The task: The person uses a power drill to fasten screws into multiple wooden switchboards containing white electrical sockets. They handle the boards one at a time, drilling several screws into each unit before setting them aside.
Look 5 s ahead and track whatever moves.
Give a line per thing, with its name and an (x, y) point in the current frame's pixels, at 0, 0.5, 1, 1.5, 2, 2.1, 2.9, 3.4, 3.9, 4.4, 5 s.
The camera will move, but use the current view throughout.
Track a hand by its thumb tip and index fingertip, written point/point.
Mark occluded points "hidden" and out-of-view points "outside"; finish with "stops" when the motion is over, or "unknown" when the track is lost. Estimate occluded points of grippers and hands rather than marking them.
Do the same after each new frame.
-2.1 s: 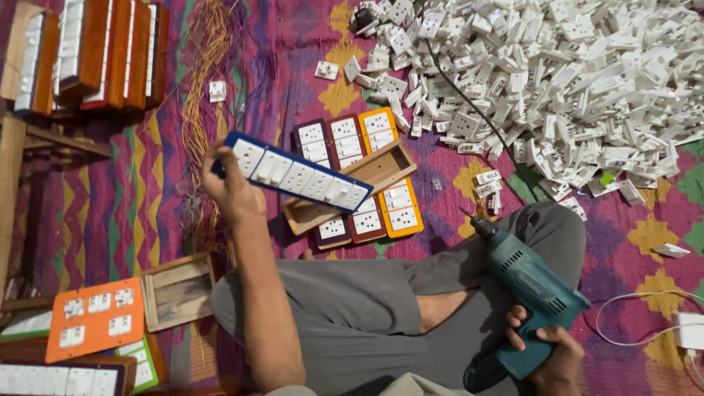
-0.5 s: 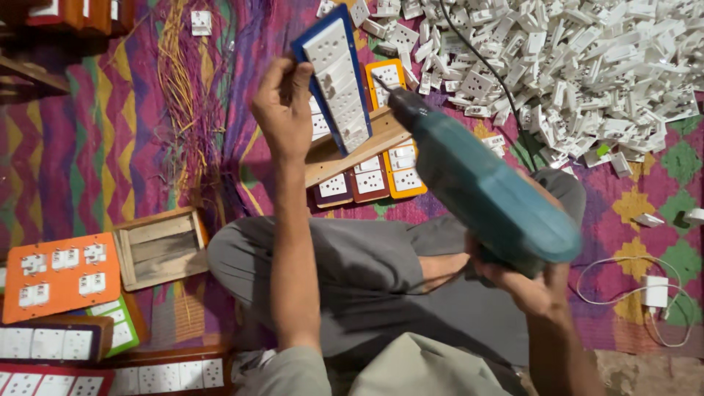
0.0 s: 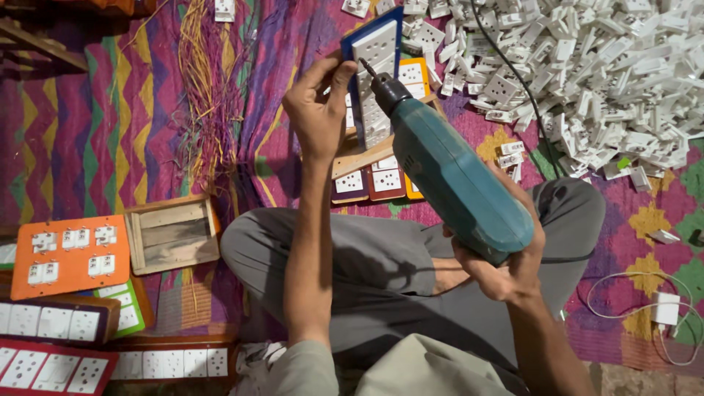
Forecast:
teal power drill: (456, 178) (465, 182) (452, 194) (454, 184) (452, 186) (449, 185) (445, 186) (442, 182) (439, 183) (437, 183) (431, 187)
blue socket plate: (376, 77) (377, 81) (386, 80) (382, 84) (380, 87) (378, 86) (374, 86) (381, 87) (388, 88) (389, 89) (390, 95)
left hand: (351, 68)/(345, 55) (354, 73)/(348, 68) (358, 77)/(351, 71) (355, 76)/(352, 78) (359, 85)/(350, 74) (358, 88)/(348, 71) (354, 91)/(340, 68) (360, 101)/(352, 96) (365, 112)/(352, 102) (370, 110)/(357, 98) (369, 117)/(362, 99)
right hand: (463, 247)/(490, 169) (464, 251)/(492, 171) (458, 258)/(481, 184) (457, 250)/(485, 177) (450, 250)/(481, 175) (449, 249)/(478, 176) (447, 246)/(475, 175) (447, 244)/(469, 175) (447, 246)/(467, 179) (446, 236)/(466, 176) (439, 236)/(457, 180)

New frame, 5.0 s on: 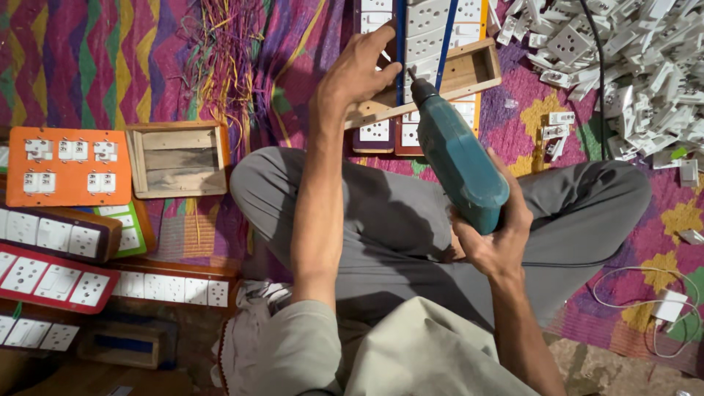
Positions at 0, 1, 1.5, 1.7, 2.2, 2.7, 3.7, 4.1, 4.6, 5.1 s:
teal power drill: (460, 157) (462, 170) (470, 176) (466, 177) (468, 180) (467, 176) (468, 177) (465, 175) (457, 179) (454, 173)
blue socket plate: (426, 42) outside outside outside outside outside outside outside (411, 30) (409, 29)
left hand: (397, 65)/(392, 42) (406, 64)/(397, 35) (413, 71)/(398, 43) (415, 68)/(402, 41) (417, 69)/(401, 53) (416, 71)/(399, 58) (411, 72)/(394, 55) (398, 75)/(384, 47) (398, 85)/(390, 58) (399, 83)/(392, 53)
right hand: (458, 212)/(492, 154) (463, 228)/(490, 165) (469, 234)/(495, 170) (467, 235)/(493, 169) (468, 236)/(495, 168) (467, 235)/(495, 167) (468, 235)/(496, 166) (468, 230)/(496, 167) (461, 237)/(489, 175) (458, 229)/(484, 170)

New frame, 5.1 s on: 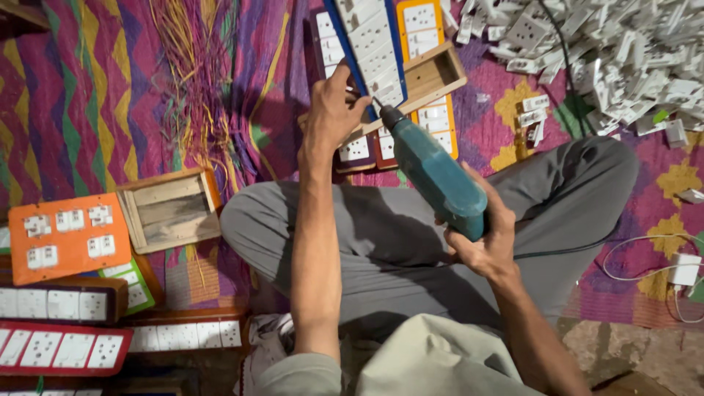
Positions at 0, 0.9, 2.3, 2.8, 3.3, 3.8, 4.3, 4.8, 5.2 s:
teal power drill: (437, 174) (436, 167) (441, 170) (440, 166) (571, 142) (622, 143) (602, 149) (595, 148) (592, 155)
blue socket plate: (370, 44) (354, 5) (359, 30) (357, 36) outside (339, 35) (363, 90) (383, 79) (397, 87)
long wooden switchboard box: (387, 97) (387, 97) (387, 97) (387, 97) (387, 97) (387, 97) (387, 97) (393, 75) (407, 79)
left hand: (371, 96)/(359, 70) (367, 87)/(358, 58) (363, 87)/(346, 48) (361, 89)/(345, 57) (346, 69)/(315, 22) (389, 76)/(356, 49) (414, 96)/(393, 95) (363, 122)/(344, 57) (386, 123)/(345, 76)
right hand: (452, 227)/(466, 166) (445, 227)/(446, 147) (454, 229)/(450, 151) (452, 225)/(443, 154) (583, 201)/(559, 169) (615, 208)/(617, 182) (596, 205)/(582, 166) (589, 197)/(576, 157) (580, 198)/(570, 157)

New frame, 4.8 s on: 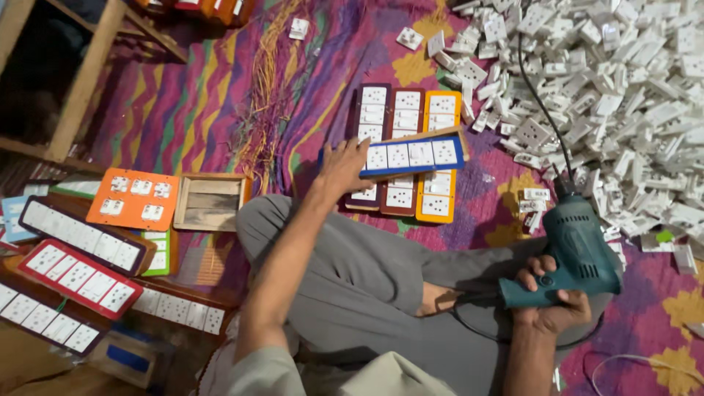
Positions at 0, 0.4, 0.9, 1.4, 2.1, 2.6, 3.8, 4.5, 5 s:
teal power drill: (574, 251) (572, 257) (556, 261) (558, 263) (568, 227) (561, 181) hidden hidden (602, 139)
blue socket plate: (396, 156) (403, 163) (405, 154) (409, 153) (412, 146) (409, 160) outside outside hidden
long wooden switchboard box: (398, 152) (404, 155) (413, 172) (416, 172) (419, 164) (406, 164) outside outside hidden
dark purple switchboard: (368, 143) (368, 143) (368, 143) (368, 143) (368, 143) (368, 143) (368, 143) (368, 143) (370, 125)
left hand: (374, 185)/(369, 135) (390, 188)/(364, 147) (387, 188)/(368, 150) (385, 196)/(365, 149) (378, 192)/(373, 137) (373, 195)/(375, 144) outside outside (372, 113)/(350, 79)
right hand: (566, 297)/(559, 257) (557, 296)/(554, 256) (544, 295)/(546, 253) (542, 300)/(542, 256) (559, 249)/(565, 230) (570, 212)/(576, 170) unknown

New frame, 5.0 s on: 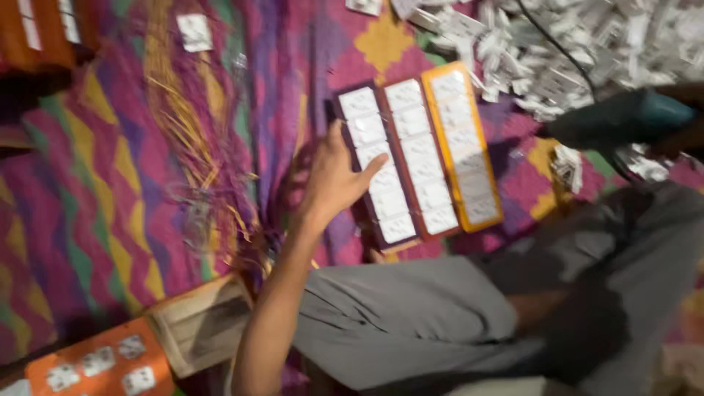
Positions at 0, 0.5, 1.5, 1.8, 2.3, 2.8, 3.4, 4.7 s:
teal power drill: (621, 121) (611, 157) (646, 221) (646, 222) (623, 293) (590, 294) (588, 297) (593, 295)
dark purple switchboard: (377, 165) (386, 174) (371, 168) (438, 202) (426, 213) (423, 215) stops
left hand: (381, 155)/(336, 113) (407, 174)/(351, 131) (395, 157)/(344, 116) (458, 223)/(460, 158) (466, 212)/(461, 175) (481, 211)/(475, 171) (482, 205)/(476, 169) (495, 205)/(493, 174)
right hand: (632, 163)/(618, 125) (636, 197)/(612, 141) (652, 266)/(643, 186) (636, 257)/(647, 206) (624, 366)/(625, 286) (592, 371)/(614, 279) (600, 373)/(615, 281) (608, 366)/(620, 279)

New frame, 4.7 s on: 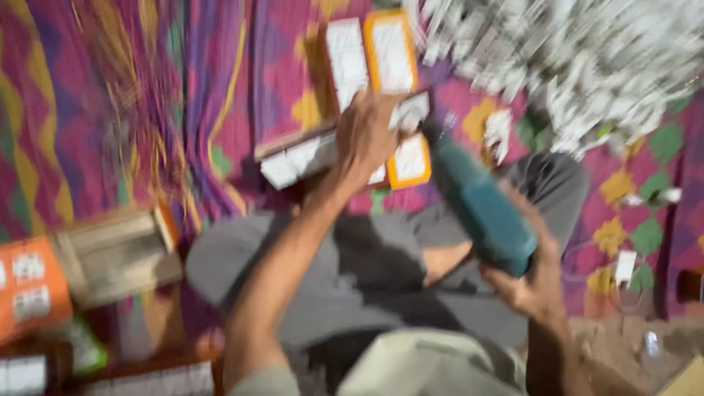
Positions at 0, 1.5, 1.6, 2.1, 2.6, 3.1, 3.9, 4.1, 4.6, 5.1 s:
teal power drill: (481, 204) (477, 214) (476, 212) (487, 206) (484, 206) (487, 194) (468, 203) (480, 208) (528, 254) (654, 281)
dark purple switchboard: (344, 141) (349, 148) (348, 149) (348, 147) (350, 147) (351, 133) (338, 142) (336, 147) (360, 168) (340, 166)
left hand: (410, 126)/(408, 91) (407, 133)/(412, 99) (407, 133)/(412, 99) (409, 131)/(413, 97) (408, 130)/(407, 99) (414, 115)/(413, 86) (402, 117)/(398, 92) (403, 118)/(395, 97) (404, 141)/(383, 118) (396, 132)/(382, 100)
right hand: (485, 266)/(504, 188) (494, 267)/(500, 193) (492, 265)/(500, 193) (497, 263)/(505, 187) (487, 258)/(503, 189) (494, 253)/(504, 178) (466, 258)/(485, 178) (477, 264)/(492, 181) (507, 289)/(548, 232) (561, 281)/(590, 260)

